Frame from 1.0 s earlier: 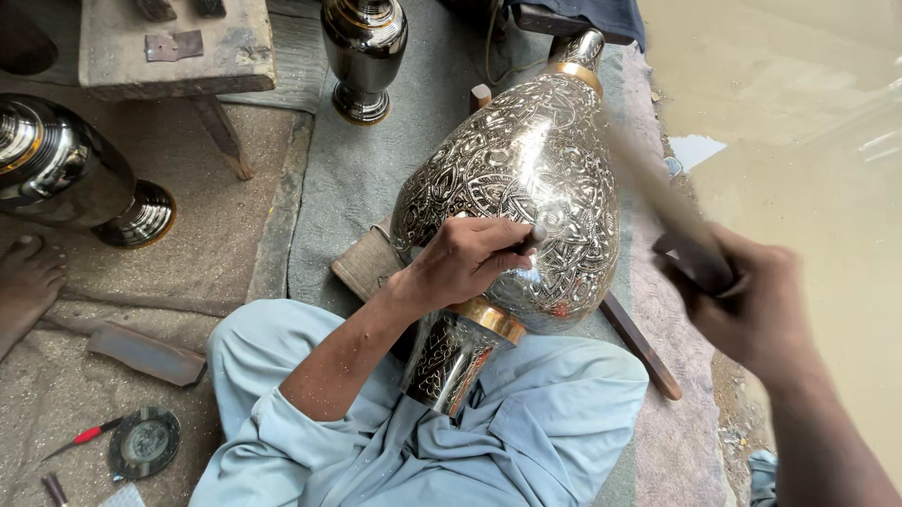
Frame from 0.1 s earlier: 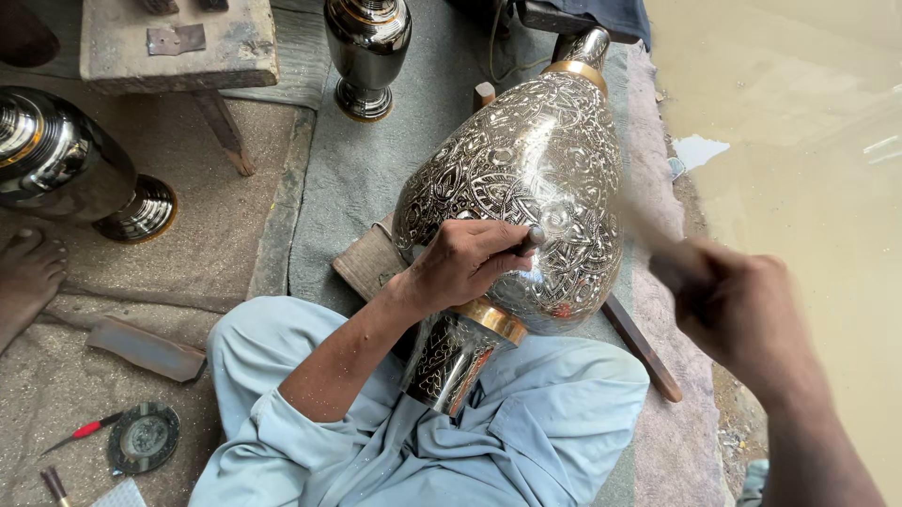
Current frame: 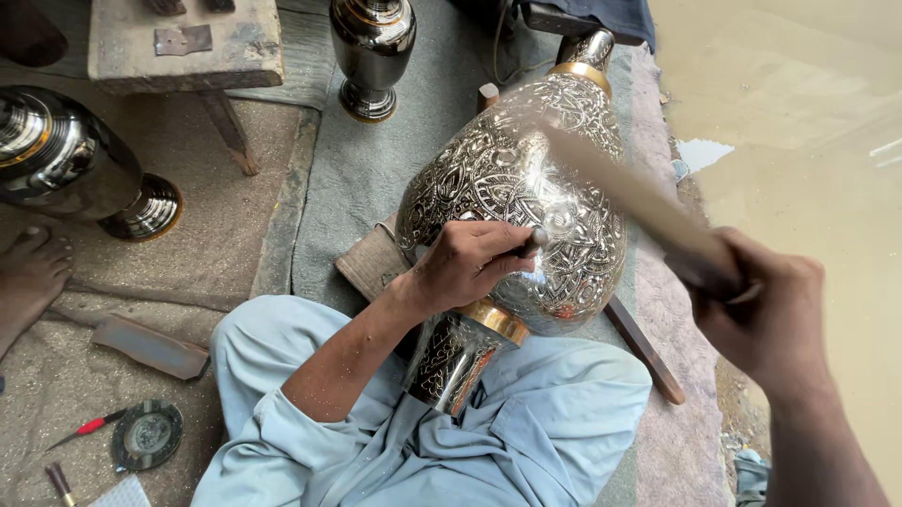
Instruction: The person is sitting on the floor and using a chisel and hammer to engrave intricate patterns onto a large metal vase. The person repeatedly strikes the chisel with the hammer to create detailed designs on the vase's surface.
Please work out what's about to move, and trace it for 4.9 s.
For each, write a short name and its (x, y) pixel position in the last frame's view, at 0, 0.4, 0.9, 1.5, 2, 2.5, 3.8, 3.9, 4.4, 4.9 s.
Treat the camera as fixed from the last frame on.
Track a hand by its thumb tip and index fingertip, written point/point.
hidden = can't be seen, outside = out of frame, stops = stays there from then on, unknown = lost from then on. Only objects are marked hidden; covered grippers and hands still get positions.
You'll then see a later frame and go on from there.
flat wooden mallet stick: (648, 211) (577, 247) (642, 229) (602, 248) (790, 233) (584, 235) (611, 269) (631, 261) (614, 252) (602, 271)
small metal chisel: (534, 241) (529, 245) (523, 250) (514, 251) (517, 253) (515, 253) (511, 256) (510, 256) (511, 248) (515, 261)
left hand: (533, 265)/(533, 239) (529, 260)/(530, 239) (526, 265)/(526, 244) (520, 267)/(516, 248) (514, 270)/(518, 244) (513, 270)/(516, 246) (509, 268)/(516, 245) (510, 272)/(514, 250) (506, 269)/(508, 250) (504, 276)/(518, 253)
right hand: (696, 280)/(687, 240) (705, 289)/(688, 278) (691, 286)/(694, 240) (687, 301)/(679, 266) (654, 292)/(657, 270) (690, 287)/(678, 256) (680, 307)/(667, 252) (677, 319)/(669, 254) (693, 306)/(691, 302) (689, 331)/(687, 302)

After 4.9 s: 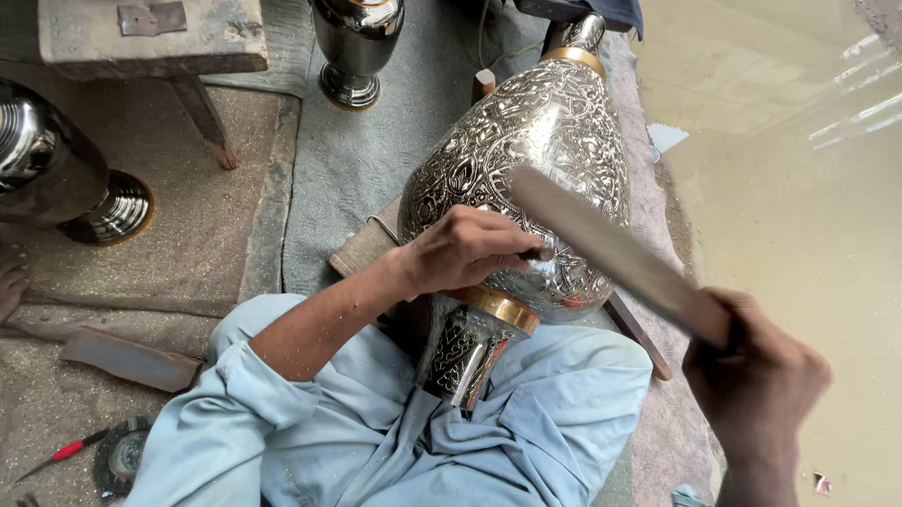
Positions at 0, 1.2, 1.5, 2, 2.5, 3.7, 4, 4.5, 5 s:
flat wooden mallet stick: (627, 262) (621, 281) (713, 353) (628, 371) (615, 359) (516, 383) stops
small metal chisel: (537, 253) (529, 267) (533, 272) (251, 196) (244, 206) (343, 200) (369, 195) hidden hidden
left hand: (526, 268)/(541, 244) (528, 280)/(537, 258) (523, 278)/(535, 264) (283, 187)/(258, 181) (300, 199)/(260, 205) (359, 193)/(358, 191) (389, 172)/(389, 192) (410, 164)/(420, 190) (409, 141)/(408, 182)
right hand: (706, 319)/(706, 291) (690, 340)/(694, 295) (679, 355)/(691, 317) (593, 408)/(599, 408) (581, 385)/(583, 393) (532, 434)/(544, 391) (608, 338)/(610, 323) (624, 252)/(628, 250) (600, 248)/(586, 243)

